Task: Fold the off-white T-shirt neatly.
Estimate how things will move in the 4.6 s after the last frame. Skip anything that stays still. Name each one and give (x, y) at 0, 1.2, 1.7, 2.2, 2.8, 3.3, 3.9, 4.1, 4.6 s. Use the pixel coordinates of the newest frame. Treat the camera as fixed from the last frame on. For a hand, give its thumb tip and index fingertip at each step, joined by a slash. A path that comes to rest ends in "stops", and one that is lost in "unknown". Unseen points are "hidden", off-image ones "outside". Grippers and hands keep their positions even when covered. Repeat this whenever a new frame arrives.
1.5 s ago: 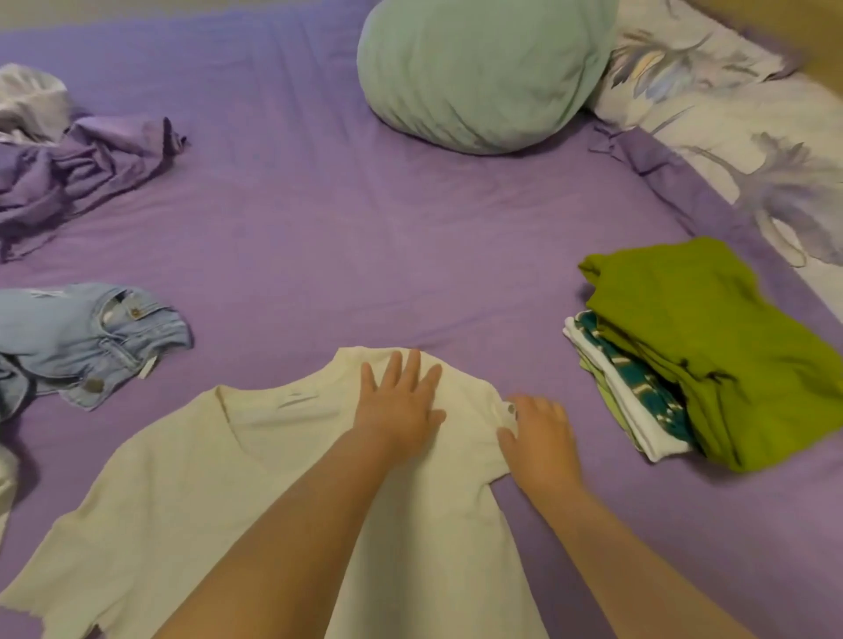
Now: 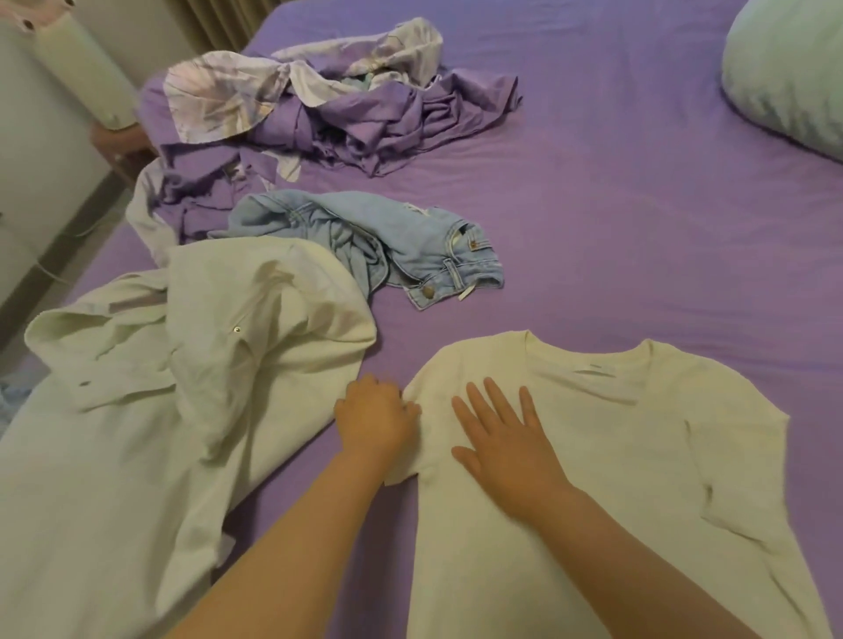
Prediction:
off-white T-shirt: (606, 514) (591, 610) (591, 610) (593, 603) (598, 541) (580, 476) (569, 466) (570, 471) (609, 470)
left hand: (410, 397)/(389, 399) outside/(567, 563) outside outside (517, 538)/(526, 549) (529, 339)/(525, 342) (690, 486)/(670, 445) (751, 507)/(686, 438) (570, 475)/(559, 420)
right hand: (454, 443)/(455, 395) outside/(602, 591) outside outside (728, 585)/(725, 604) (669, 345)/(693, 350) (683, 354)/(694, 341) (683, 351)/(685, 332) (581, 418)/(573, 400)

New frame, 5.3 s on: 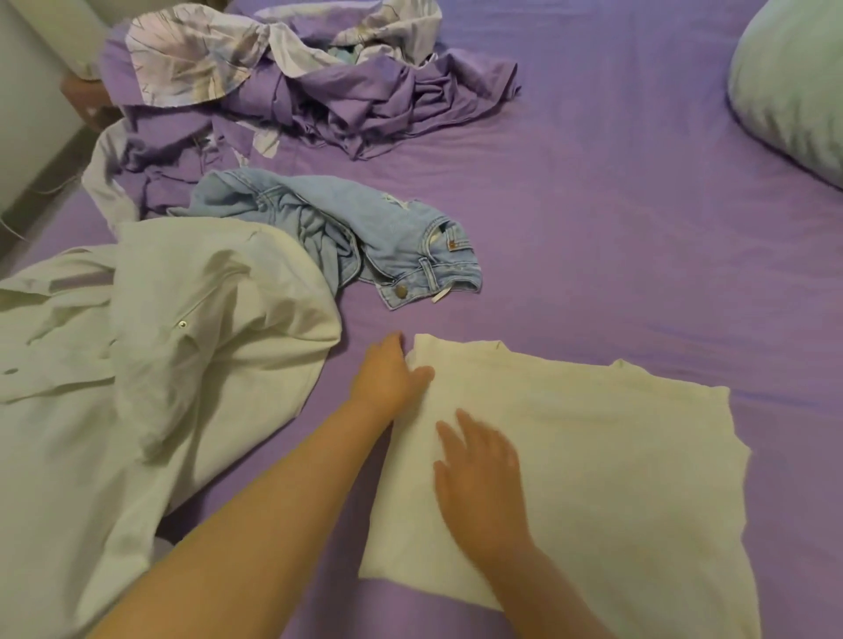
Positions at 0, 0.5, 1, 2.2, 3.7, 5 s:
off-white T-shirt: (569, 485) (572, 496) (651, 509) (736, 531) outside hidden
left hand: (428, 368)/(402, 344) (435, 366)/(426, 345) (626, 353)/(623, 294) (696, 482)/(665, 411) outside unknown
right hand: (434, 483)/(443, 442) (377, 597)/(381, 518) (667, 617)/(671, 539) (816, 502)/(809, 443) outside unknown

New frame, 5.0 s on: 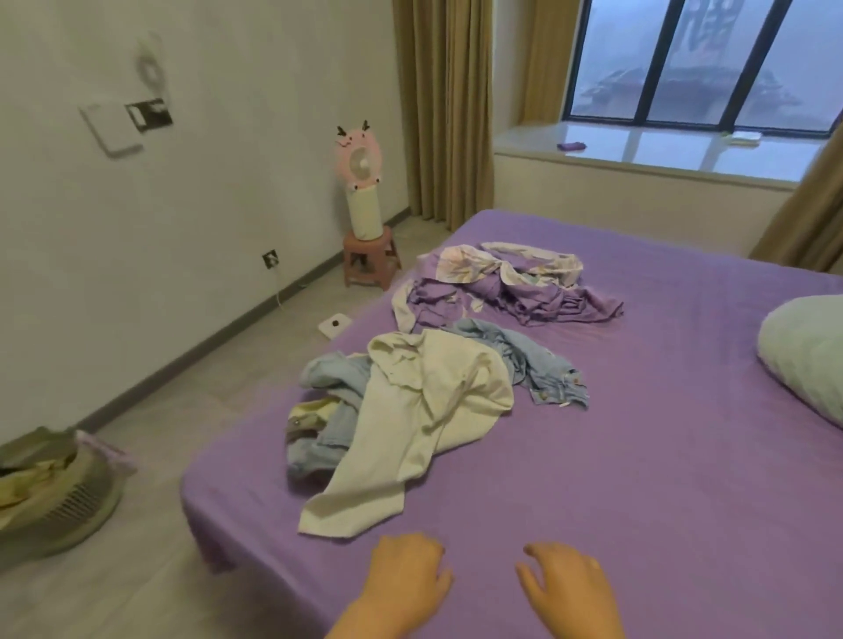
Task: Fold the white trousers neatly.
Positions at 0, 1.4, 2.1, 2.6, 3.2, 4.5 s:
white trousers: (408, 415) (428, 430) (435, 435) (453, 388) (477, 401) (802, 575)
left hand: (451, 565)/(438, 545) (386, 360)/(392, 357) (379, 338)/(388, 325) (450, 262)/(458, 253) (535, 263)/(565, 203) (672, 421)/(659, 435)
right hand: (513, 554)/(512, 528) (443, 396)/(424, 368) (447, 337)/(441, 335) (462, 260)/(462, 238) (540, 275)/(527, 280) outside

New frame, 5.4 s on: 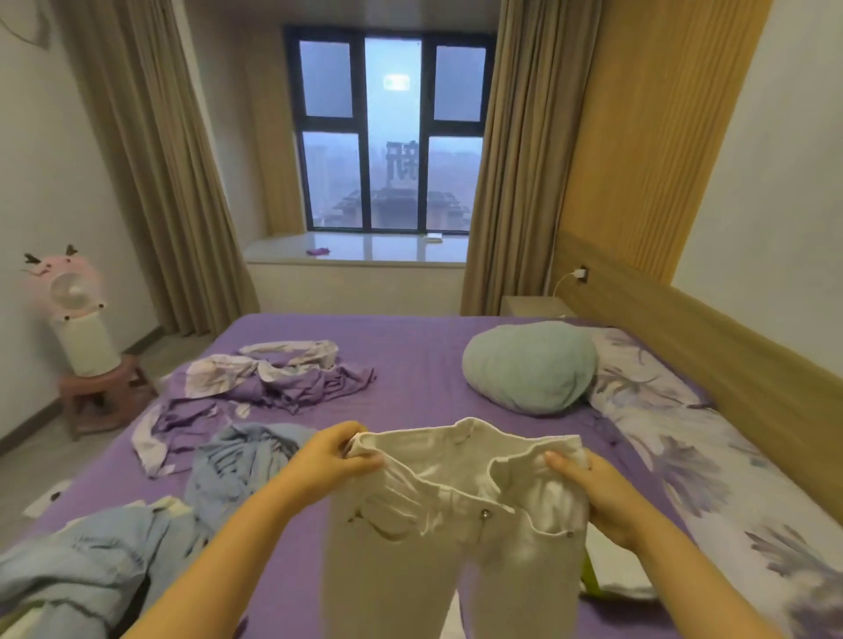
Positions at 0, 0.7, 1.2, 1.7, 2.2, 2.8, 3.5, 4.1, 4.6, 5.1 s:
white trousers: (454, 540) (410, 568) (410, 591) (417, 609) (416, 615) (411, 612) (415, 636) outside (410, 638) (415, 621)
left hand: (382, 457)/(367, 456) (353, 495)/(344, 504) (369, 517)/(375, 500) (416, 542)/(413, 541) (413, 549)/(406, 540) (412, 541)/(406, 531) (418, 579)/(421, 578) (414, 567)/(417, 567) (416, 544)/(418, 543) (415, 543)/(408, 532)
right hand: (543, 457)/(533, 453) (474, 512)/(476, 518) (463, 531)/(465, 517) (428, 562)/(431, 562) (430, 561)/(434, 562) (434, 553)/(424, 556) (420, 582)/(429, 589) (416, 584)/(430, 597) (422, 585)/(423, 598) (430, 556)/(425, 542)

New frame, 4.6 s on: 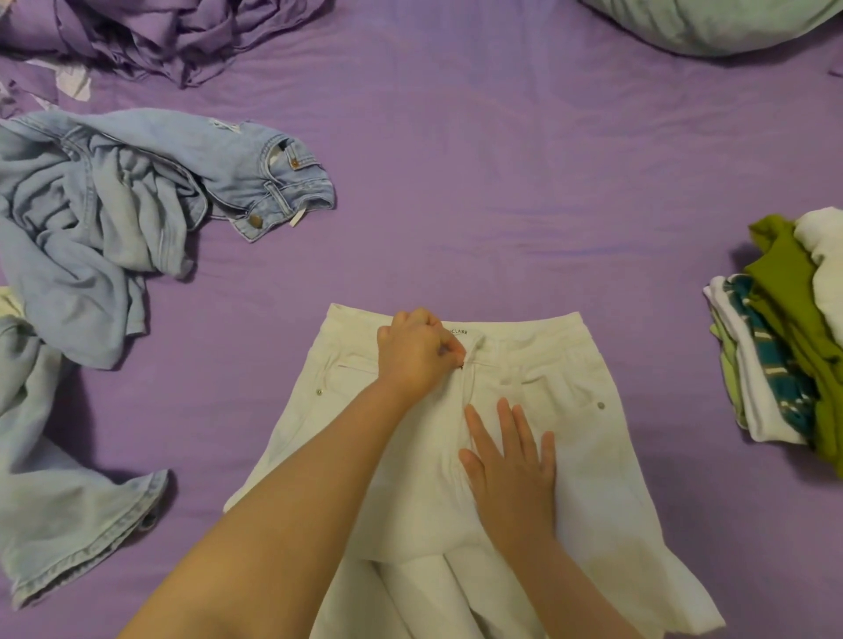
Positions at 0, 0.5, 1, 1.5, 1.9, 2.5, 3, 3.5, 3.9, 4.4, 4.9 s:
white trousers: (454, 494) (462, 478) (461, 464) (461, 462) (458, 465) (459, 468) (460, 466) (459, 480) (460, 501) hidden hidden
left hand: (461, 350)/(462, 345) (458, 350)/(443, 325) (457, 347)/(442, 350) (459, 340)/(449, 353) (470, 339)/(448, 354) (471, 349)/(458, 354) (424, 344)/(400, 300) (357, 344)/(340, 351) (331, 305)/(315, 350) unknown
right hand: (475, 435)/(474, 430) (489, 381)/(479, 351) (476, 344)/(470, 340) (459, 353)/(457, 352) (458, 340)/(461, 334) (473, 335)/(468, 326) (496, 352)/(528, 300) (547, 349)/(569, 344) (581, 330)/(592, 351) unknown

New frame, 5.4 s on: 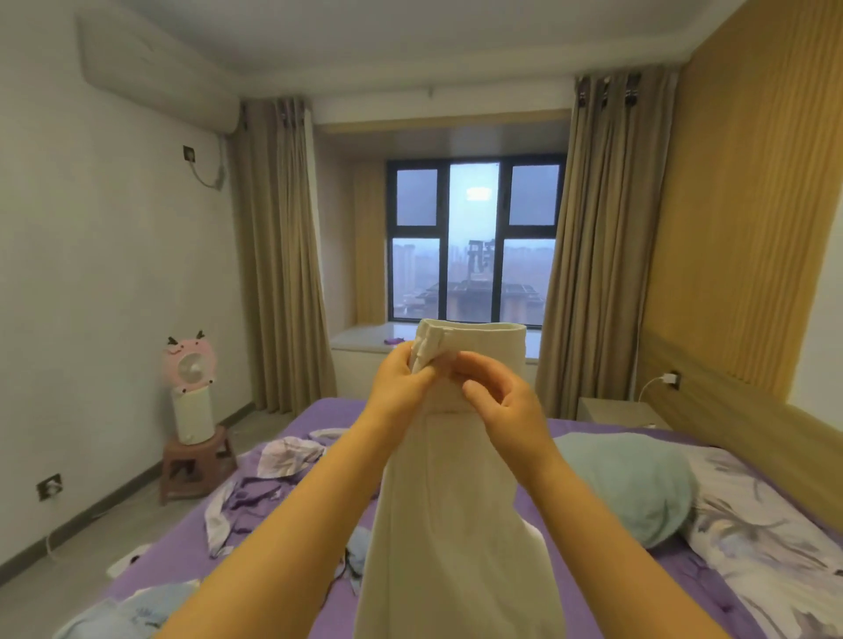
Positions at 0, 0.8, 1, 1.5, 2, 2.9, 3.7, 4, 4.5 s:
white trousers: (454, 514) (364, 450) (351, 474) (335, 508) (342, 526) (391, 573) (402, 616) (387, 604) (393, 582)
left hand: (447, 357)/(443, 352) (364, 338)/(343, 284) (390, 412)/(424, 380) (357, 478)/(393, 427) (363, 469)/(365, 441) (342, 469)/(343, 430) (349, 512)/(351, 470) (348, 510)/(351, 470) (357, 486)/(357, 448)
right hand: (466, 384)/(454, 352) (407, 399)/(425, 398) (380, 417)/(391, 400) (374, 500)/(392, 491) (417, 552)/(424, 542) (456, 543)/(455, 519) (494, 554)/(466, 531) (479, 552)/(467, 509) (462, 543)/(465, 536)

